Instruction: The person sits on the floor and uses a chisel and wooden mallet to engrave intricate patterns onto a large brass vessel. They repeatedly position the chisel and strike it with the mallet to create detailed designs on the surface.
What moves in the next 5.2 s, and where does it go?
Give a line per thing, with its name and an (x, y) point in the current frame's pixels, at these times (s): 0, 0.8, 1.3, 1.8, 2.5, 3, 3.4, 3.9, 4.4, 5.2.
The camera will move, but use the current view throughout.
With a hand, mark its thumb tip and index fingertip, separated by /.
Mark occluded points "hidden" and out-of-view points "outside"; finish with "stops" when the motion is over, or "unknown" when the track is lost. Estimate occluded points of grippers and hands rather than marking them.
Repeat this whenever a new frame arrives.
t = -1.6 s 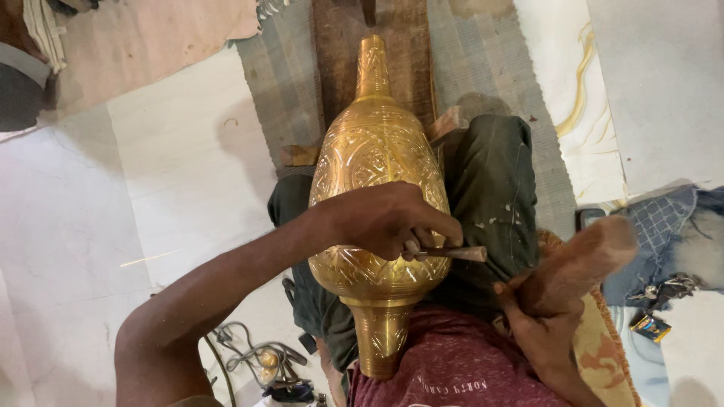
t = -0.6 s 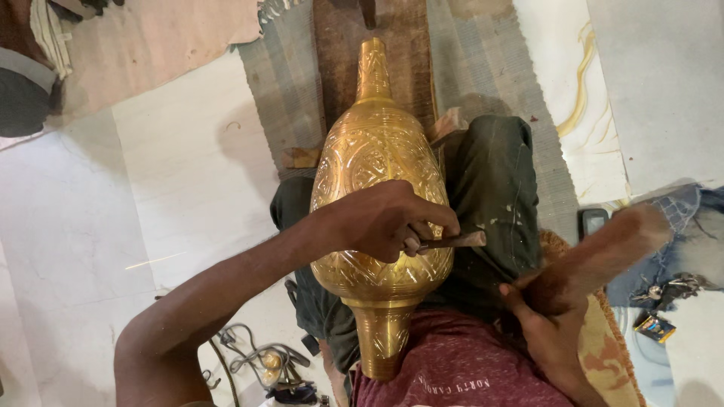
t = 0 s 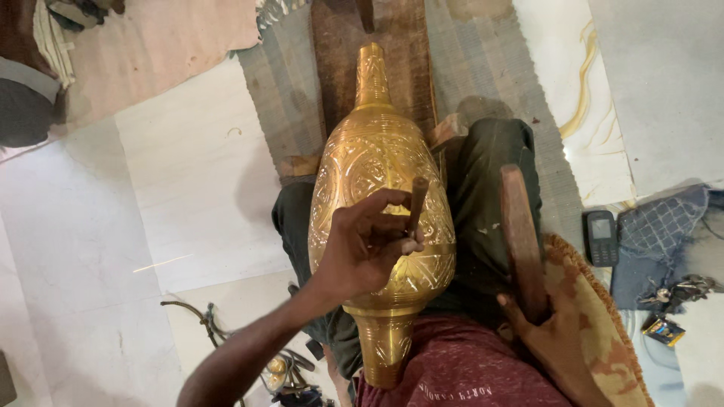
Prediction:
small metal chisel: (415, 210) (412, 145) (399, 146) (400, 140) (400, 140) (401, 141) (399, 146) (399, 152) (387, 154) (375, 163)
flat wooden mallet stick: (523, 243) (474, 121) (455, 108) (460, 104) (474, 115) (467, 131) (482, 126) (478, 127) (455, 154) (476, 170)
left hand: (414, 241)/(417, 200) (391, 160)/(407, 138) (379, 162)/(392, 140) (375, 161)/(394, 132) (371, 160)/(395, 129) (369, 166)/(396, 127) (366, 164)/(393, 133) (360, 168)/(391, 142) (351, 172)/(382, 142) (333, 176)/(372, 151)
right hand: (505, 301)/(522, 276) (514, 161)/(506, 107) (507, 159)/(485, 102) (496, 143)/(486, 90) (499, 164)/(494, 112) (492, 169)/(492, 113) (497, 186)/(491, 134) (485, 176)/(490, 127) (478, 193)/(485, 149) (472, 219)/(478, 175)

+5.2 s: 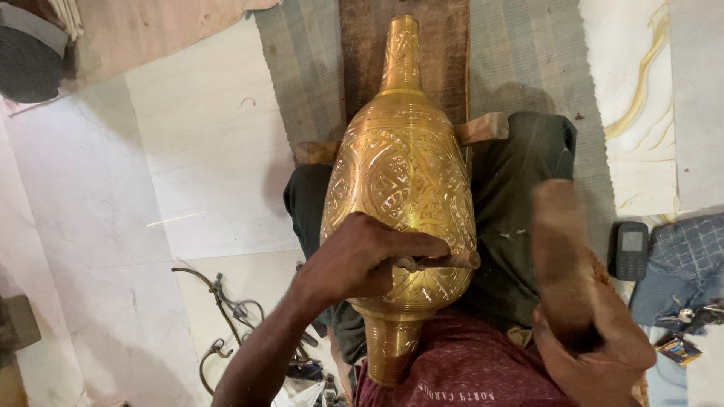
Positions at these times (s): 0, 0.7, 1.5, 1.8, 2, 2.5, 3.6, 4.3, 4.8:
large engraved brass vase: (398, 205) (398, 205) (398, 205) (398, 205) (398, 205) (398, 205) (398, 205) (398, 205) (385, 219)
small metal chisel: (442, 261) (417, 281) (397, 271) (374, 266) (374, 266) (356, 273) (173, 273) (146, 329) (144, 327)
flat wooden mallet stick: (565, 267) (512, 287) (541, 274) (497, 275) (535, 250) (459, 266) (430, 245) (363, 314) (345, 366)
left hand: (383, 265)/(441, 247) (364, 276)/(423, 261) (343, 275)/(394, 256) (331, 280)/(369, 250) (325, 279)/(366, 252) (319, 282)/(350, 259) (187, 274)/(173, 262) (160, 327)/(145, 316) (146, 323)/(125, 290)
right hand: (550, 327)/(569, 279) (537, 345)/(569, 292) (534, 345)/(553, 295) (533, 333)/(536, 277) (523, 325)/(542, 268) (497, 326)/(499, 276) (397, 279)/(407, 253) (336, 324)/(345, 309) (317, 364)/(328, 332)

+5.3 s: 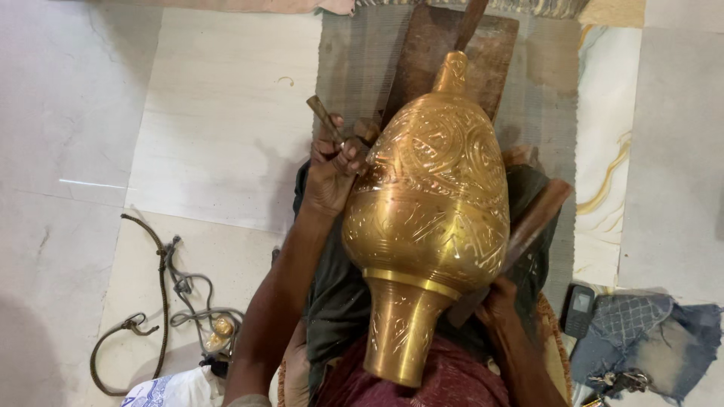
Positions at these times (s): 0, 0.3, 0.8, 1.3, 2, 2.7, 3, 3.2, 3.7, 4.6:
large engraved brass vase: (430, 201) (431, 190) (430, 191) (429, 184) (438, 182) stops
small metal chisel: (328, 122) (363, 126) (372, 125) (398, 104) (511, 204) (574, 281) (574, 294) (567, 288) (584, 286) (591, 276)
flat wooden mallet stick: (512, 251) (514, 245) (521, 275) (518, 250) (603, 257) (628, 311) (591, 284) (572, 293) (609, 300) (645, 308)
left hand: (359, 135)/(349, 95) (390, 134)/(388, 102) (397, 137)/(396, 99) (419, 128)/(418, 95) (496, 222)/(523, 202) (553, 286)/(581, 277) (550, 278)/(579, 285) (554, 276)/(580, 280) (555, 263)/(589, 277) (570, 266)/(598, 267)
right hand: (482, 240)/(461, 231) (499, 239)/(474, 222) (481, 267)/(477, 255) (483, 234)/(463, 224) (539, 287)/(555, 278) (558, 318)/(570, 317) (556, 319)/(568, 316) (560, 321)/(575, 328) (565, 327)/(583, 331) (574, 323)/(590, 314)

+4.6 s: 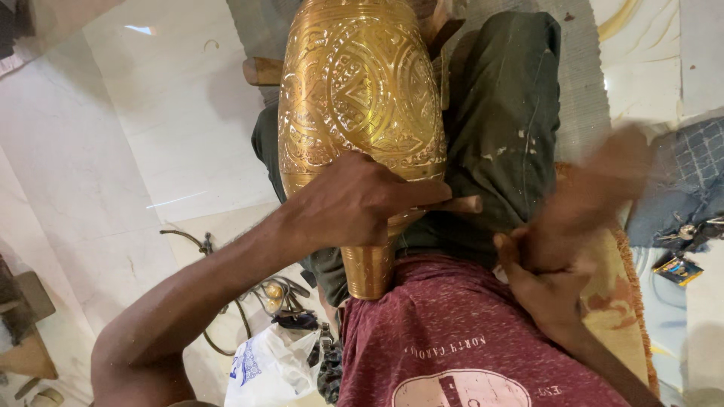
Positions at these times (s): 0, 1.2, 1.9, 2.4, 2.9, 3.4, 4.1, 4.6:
small metal chisel: (448, 206) (440, 188) (429, 185) (426, 180) (424, 176) (416, 170) (324, 140) (359, 137)
flat wooden mallet stick: (586, 201) (541, 171) (627, 154) (499, 163) (574, 128) (490, 135) (460, 128) (431, 110)
left hand: (422, 200)/(453, 192) (399, 201)/(429, 176) (371, 202)/(416, 169) (377, 186)/(413, 167) (366, 193)/(406, 162) (359, 199)/(398, 157) (325, 164)/(307, 129) (344, 185)/(331, 130)
right hand: (498, 246)/(514, 230) (513, 237)/(527, 219) (515, 229)/(534, 207) (514, 232)/(524, 215) (502, 207)/(514, 198) (497, 209)/(508, 190) (458, 204)/(473, 166) (483, 181)/(475, 94)

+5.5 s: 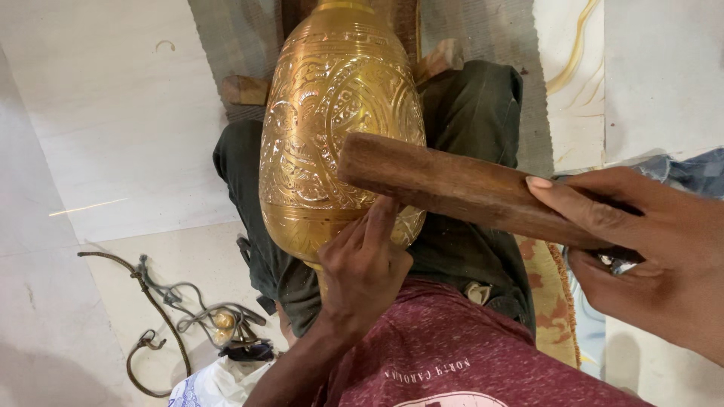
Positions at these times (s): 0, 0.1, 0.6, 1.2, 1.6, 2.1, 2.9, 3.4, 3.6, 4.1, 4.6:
flat wooden mallet stick: (486, 194) (495, 180) (479, 188) (473, 185) (472, 172) (481, 164) (477, 150) (466, 186) (470, 180) (461, 189) (449, 182)
left hand: (383, 230)/(388, 189) (383, 241)/(387, 188) (387, 236)/(391, 190) (386, 237)/(390, 191) (386, 237)/(393, 184) (385, 241)/(388, 188) (382, 242)/(388, 187) (387, 246)/(386, 195) (381, 239)/(386, 193) (381, 243)/(384, 192) (379, 246)/(388, 197)
right hand: (569, 261)/(538, 176) (569, 261)/(542, 174) (563, 255)/(532, 168) (571, 252)/(539, 173) (541, 242)/(517, 157) (559, 248)/(532, 163) (534, 238)/(514, 154) (548, 252)/(518, 169) (555, 254)/(526, 174) (552, 260)/(517, 185) (524, 256)/(507, 171)

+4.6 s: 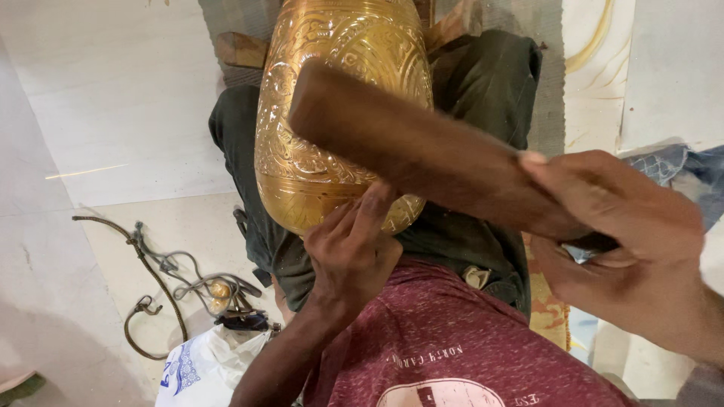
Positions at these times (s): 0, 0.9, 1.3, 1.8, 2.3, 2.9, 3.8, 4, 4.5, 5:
small metal chisel: hidden (402, 185) (402, 190) hidden hidden hidden hidden hidden (388, 206) hidden
flat wooden mallet stick: (447, 158) (465, 135) (489, 125) (449, 188) (431, 188) (433, 193) (443, 190) (435, 186) (472, 155) (445, 189)
left hand: (370, 224)/(380, 173) (366, 226)/(370, 176) (367, 228)/(374, 184) (368, 236)/(371, 191) (361, 234)/(369, 192) (361, 235)/(367, 199) (360, 242)/(369, 209) (355, 243)/(364, 200) (352, 242)/(363, 201) (356, 247)/(362, 212)
right hand: (522, 243)/(512, 148) (524, 234)/(510, 154) (524, 249)/(516, 171) (556, 251)/(537, 168) (522, 242)/(499, 172) (538, 255)/(501, 185) (542, 248)/(523, 177) (509, 236)/(487, 158) (535, 242)/(536, 186) (524, 246)/(526, 162)

